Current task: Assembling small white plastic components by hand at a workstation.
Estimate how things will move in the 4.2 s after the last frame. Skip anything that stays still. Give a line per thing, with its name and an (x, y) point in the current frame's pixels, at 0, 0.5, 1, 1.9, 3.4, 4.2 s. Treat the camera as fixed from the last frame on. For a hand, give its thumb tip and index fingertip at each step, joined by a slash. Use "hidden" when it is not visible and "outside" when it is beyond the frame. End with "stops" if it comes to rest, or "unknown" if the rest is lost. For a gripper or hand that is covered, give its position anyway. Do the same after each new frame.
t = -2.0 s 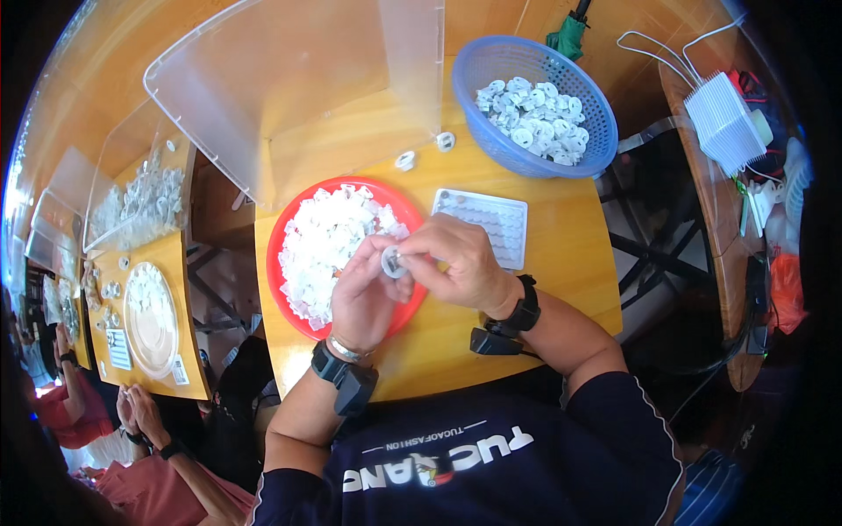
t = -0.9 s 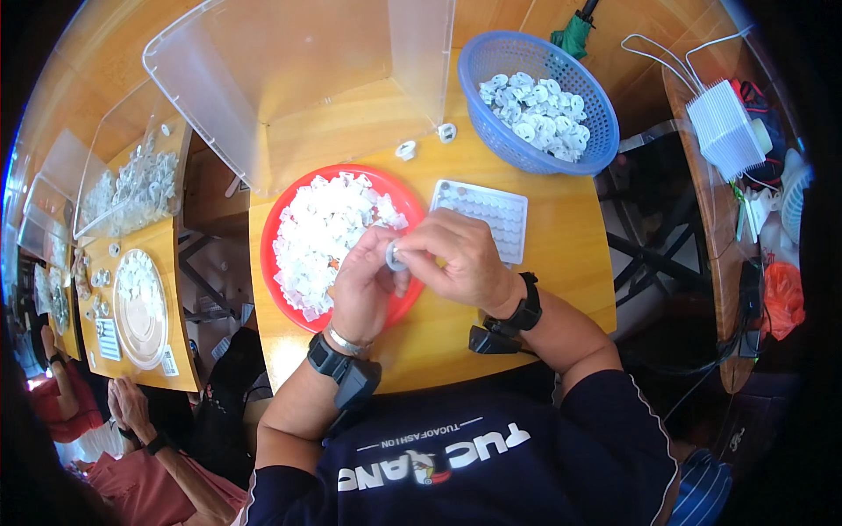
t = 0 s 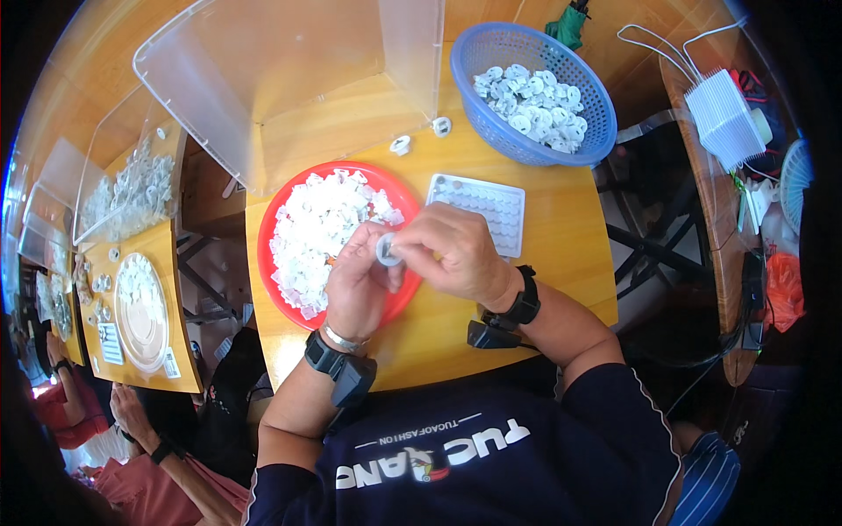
round white plastic LED module: (388, 249) (391, 270) (396, 280) (420, 271) (414, 263) (411, 259)
left hand: (367, 234)/(390, 242) (367, 251)/(400, 263) (369, 260)/(409, 273) (397, 256)/(425, 256) (400, 270)/(406, 242) (399, 271)/(400, 236)
right hand: (403, 246)/(406, 244) (416, 223)/(418, 219) (428, 238)/(430, 232) (441, 258)/(445, 253) (438, 254)/(443, 249) (429, 267)/(434, 262)

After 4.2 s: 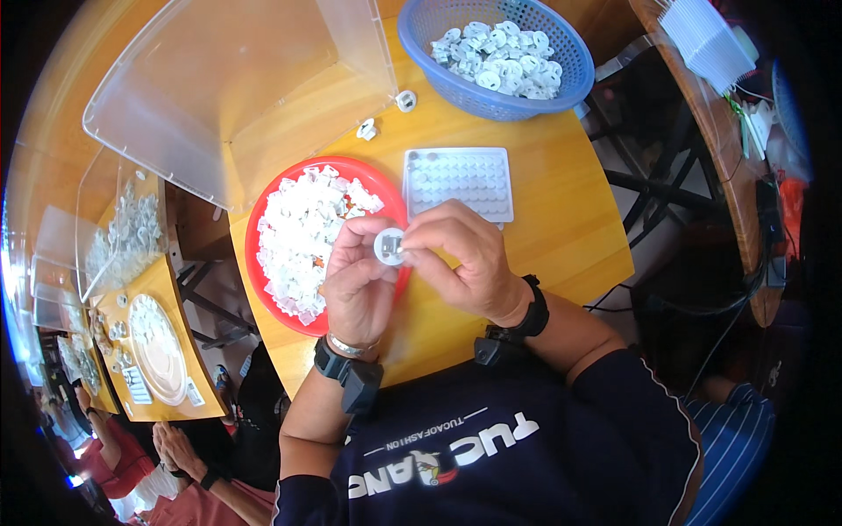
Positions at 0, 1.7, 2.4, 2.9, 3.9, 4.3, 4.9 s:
round white plastic LED module: (391, 246) (388, 234) (386, 233) (383, 233) (377, 231) (374, 238) (377, 258)
tiny silver button battery: hidden hidden hidden hidden hidden (411, 244) (392, 285)
left hand: (382, 260)/(376, 224) (366, 249)/(384, 203) (367, 248)/(381, 207) (365, 249)/(377, 207) (358, 244)/(370, 207) (345, 233)/(371, 210) (353, 230)/(386, 244)
right hand: (412, 250)/(414, 244) (414, 247)/(415, 238) (406, 266)/(407, 254) (405, 268)/(403, 258) (403, 272)/(399, 261) (422, 243)/(421, 239) (405, 285)/(402, 278)

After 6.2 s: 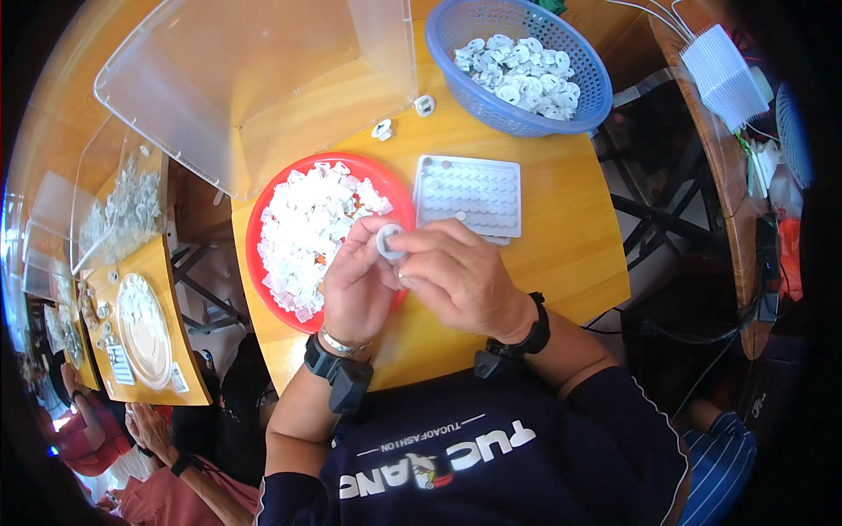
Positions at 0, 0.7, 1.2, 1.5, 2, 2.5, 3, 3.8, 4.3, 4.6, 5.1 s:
round white plastic LED module: (391, 241) (383, 242) (377, 241) (368, 248) (371, 261) (390, 259) (396, 251) (400, 257) (404, 258) stops
tiny silver button battery: (400, 275) (399, 287) (403, 291) (406, 289) (408, 289) (414, 271) (417, 259) (415, 257) (413, 256) hidden hidden
left hand: (369, 241)/(388, 225) (358, 240)/(379, 228) (351, 241)/(374, 227) (340, 248)/(365, 238) (341, 253)/(373, 251) (362, 247)/(388, 242) (368, 240)/(389, 236) (376, 244)/(397, 244) (379, 245)/(400, 245) (381, 247)/(400, 244) (391, 248)/(404, 244)
right hand: (410, 277)/(412, 268) (406, 288)/(407, 276) (413, 294)/(414, 286) (413, 286)/(416, 278) (415, 288)/(421, 281) (426, 270)/(428, 265) (428, 259)/(432, 254) stops

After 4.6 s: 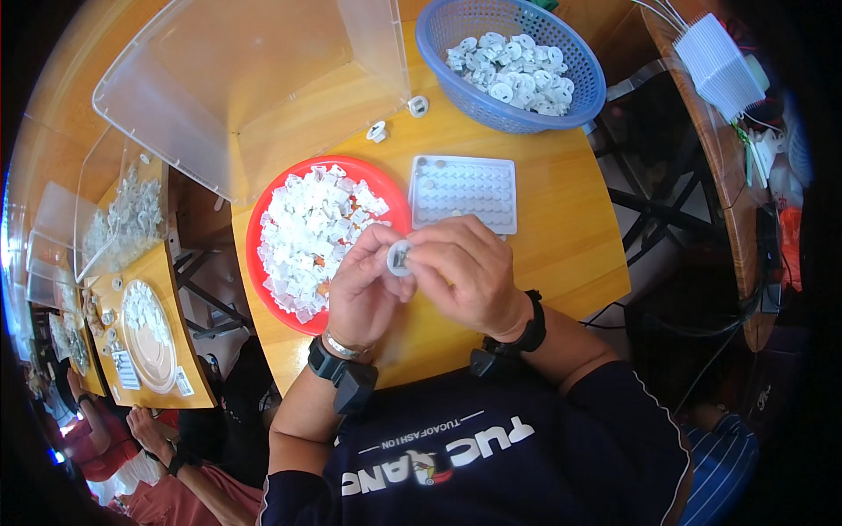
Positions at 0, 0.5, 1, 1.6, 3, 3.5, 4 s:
right hand: (419, 260)/(420, 252) (421, 256)/(423, 251) (418, 249)/(420, 245) (416, 246)/(420, 243) (402, 253)/(411, 244) (407, 248)/(412, 244) (402, 259)/(407, 244)

